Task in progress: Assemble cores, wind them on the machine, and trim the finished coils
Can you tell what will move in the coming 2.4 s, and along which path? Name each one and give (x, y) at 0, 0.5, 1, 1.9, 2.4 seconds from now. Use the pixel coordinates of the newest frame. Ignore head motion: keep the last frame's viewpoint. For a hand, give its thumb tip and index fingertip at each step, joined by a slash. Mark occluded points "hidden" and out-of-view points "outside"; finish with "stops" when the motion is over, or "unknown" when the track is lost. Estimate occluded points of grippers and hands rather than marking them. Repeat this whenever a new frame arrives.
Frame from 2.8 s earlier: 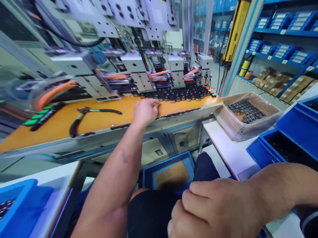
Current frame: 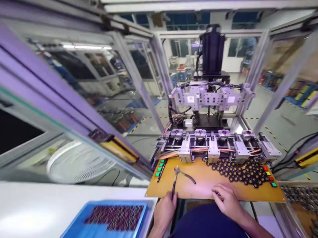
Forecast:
black-handled cutting pliers: (178, 177) (179, 191) (182, 181) (185, 170) (196, 165)
left hand: (175, 195)/(174, 200) (177, 211)/(179, 220) (187, 196)/(195, 200) (179, 182)/(181, 182) (164, 179)/(170, 178)
right hand: (215, 193)/(212, 196) (186, 193)/(185, 193) (184, 179)/(175, 183) (191, 176)/(185, 177) (197, 168)/(195, 171)

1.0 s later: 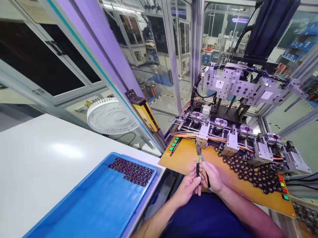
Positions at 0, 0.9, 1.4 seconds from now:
black-handled cutting pliers: (200, 163) (209, 154) (219, 152)
left hand: (201, 177)/(205, 183) (192, 162)/(193, 162) (181, 155)/(185, 156)
right hand: (203, 161)/(191, 162) (219, 162)/(207, 160) (223, 156)/(217, 158)

